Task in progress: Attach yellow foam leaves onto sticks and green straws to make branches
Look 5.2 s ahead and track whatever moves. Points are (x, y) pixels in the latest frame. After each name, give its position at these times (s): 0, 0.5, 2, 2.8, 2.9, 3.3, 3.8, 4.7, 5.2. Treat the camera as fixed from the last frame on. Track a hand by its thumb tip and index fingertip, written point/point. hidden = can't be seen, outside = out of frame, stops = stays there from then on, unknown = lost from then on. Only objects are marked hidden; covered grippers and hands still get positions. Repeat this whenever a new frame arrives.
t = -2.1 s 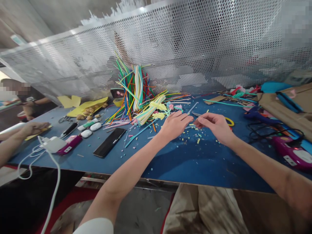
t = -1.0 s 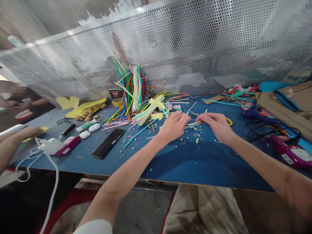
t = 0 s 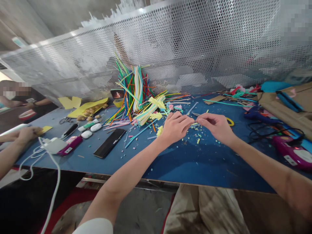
left hand: (191, 124)/(192, 123) (191, 122)/(192, 118) (188, 125)/(191, 125) (190, 128)/(196, 125) (190, 129)/(197, 127) (190, 129)/(194, 130) (189, 127)/(191, 128) (190, 123)/(193, 121) (191, 125)/(193, 124)
right hand: (199, 121)/(197, 123) (200, 122)/(197, 121) (201, 126)/(198, 125) (213, 118)/(203, 141) (205, 128)/(203, 139) (201, 134)/(201, 135) (199, 125)/(201, 125) (201, 120)/(200, 120) (202, 121)/(200, 121)

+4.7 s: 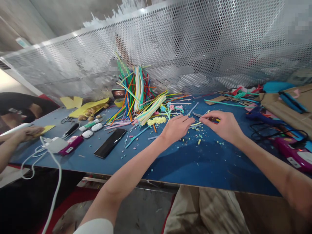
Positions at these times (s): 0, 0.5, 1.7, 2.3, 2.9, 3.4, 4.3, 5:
left hand: (191, 123)/(194, 121) (192, 125)/(194, 125) (192, 129)/(194, 129) (190, 128)/(192, 129) (190, 125)/(193, 123) (190, 126)/(195, 123) (191, 129)/(196, 127) (190, 127)/(193, 125)
right hand: (202, 120)/(201, 120) (203, 121)/(201, 121) (205, 136)/(201, 134) (203, 132)/(201, 132) (203, 123)/(203, 124) (205, 122)/(199, 130) (205, 127)/(203, 131) (202, 125)/(200, 126)

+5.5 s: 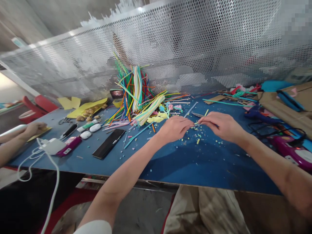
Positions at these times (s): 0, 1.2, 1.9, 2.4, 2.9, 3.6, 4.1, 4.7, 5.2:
left hand: (192, 127)/(193, 127) (187, 125)/(194, 120) (188, 125)/(194, 120) (190, 132)/(197, 128) (190, 128)/(192, 126) (188, 126)/(194, 124) (190, 123)/(192, 123) (186, 125)/(193, 122) (188, 126)/(190, 125)
right hand: (204, 123)/(198, 124) (203, 128)/(201, 130) (208, 126)/(201, 125) (207, 137)/(208, 138) (201, 125)/(203, 126) (202, 122)/(200, 126) (207, 122)/(199, 122) (206, 126)/(202, 129) (204, 128)/(206, 129)

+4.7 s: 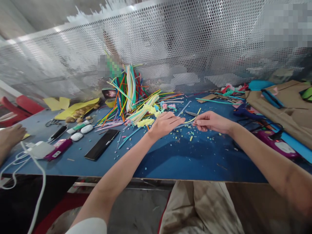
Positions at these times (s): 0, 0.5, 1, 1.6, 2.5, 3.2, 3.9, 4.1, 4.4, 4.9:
right hand: (197, 123)/(194, 126) (195, 125)/(197, 127) (197, 115)/(198, 129) (194, 119)/(194, 123) (194, 121)/(193, 124) (198, 121)/(195, 121) (195, 124)/(197, 127) (194, 119)/(195, 122) stops

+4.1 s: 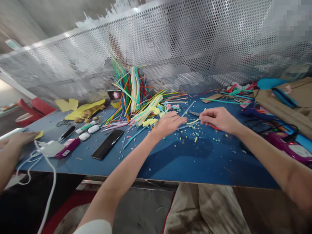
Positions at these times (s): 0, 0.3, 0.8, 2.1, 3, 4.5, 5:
branch with three yellow leaves and green-wrapped stem: (157, 118) (156, 118) (158, 118) (158, 118) (161, 115) (203, 110) (206, 112)
left hand: (183, 123)/(186, 121) (183, 123)/(187, 120) (184, 124)/(188, 122) (184, 123)/(189, 120) (188, 124)/(193, 120) (200, 133)/(200, 134) (200, 133)/(200, 134)
right hand: (200, 120)/(201, 122) (200, 120)/(200, 122) (199, 118)/(200, 120) (201, 122)/(200, 125) (199, 119)/(196, 119) (202, 112)/(198, 115) (200, 114)/(203, 119)

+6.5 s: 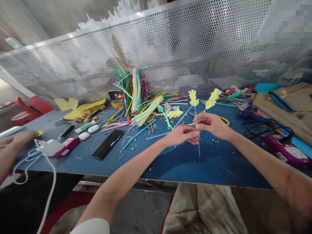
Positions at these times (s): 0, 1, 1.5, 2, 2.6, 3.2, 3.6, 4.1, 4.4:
branch with three yellow leaves and green-wrapped stem: (196, 113) (217, 101) (212, 104) (215, 110) (215, 110) (215, 111) (218, 110) (217, 107) (215, 107)
left hand: (201, 134)/(199, 137) (187, 116)/(190, 119) (195, 124)/(197, 126) (194, 126)/(195, 125) (195, 127)/(193, 122) (192, 129)/(194, 127) (192, 124)/(192, 123) stops
right hand: (197, 127)/(195, 122) (207, 112)/(210, 109) (202, 116)/(205, 114) (214, 108)/(201, 113) (211, 107)/(203, 118) (211, 107)/(204, 117) (211, 107)/(205, 114) (200, 120)/(201, 115) (199, 120)/(201, 116)

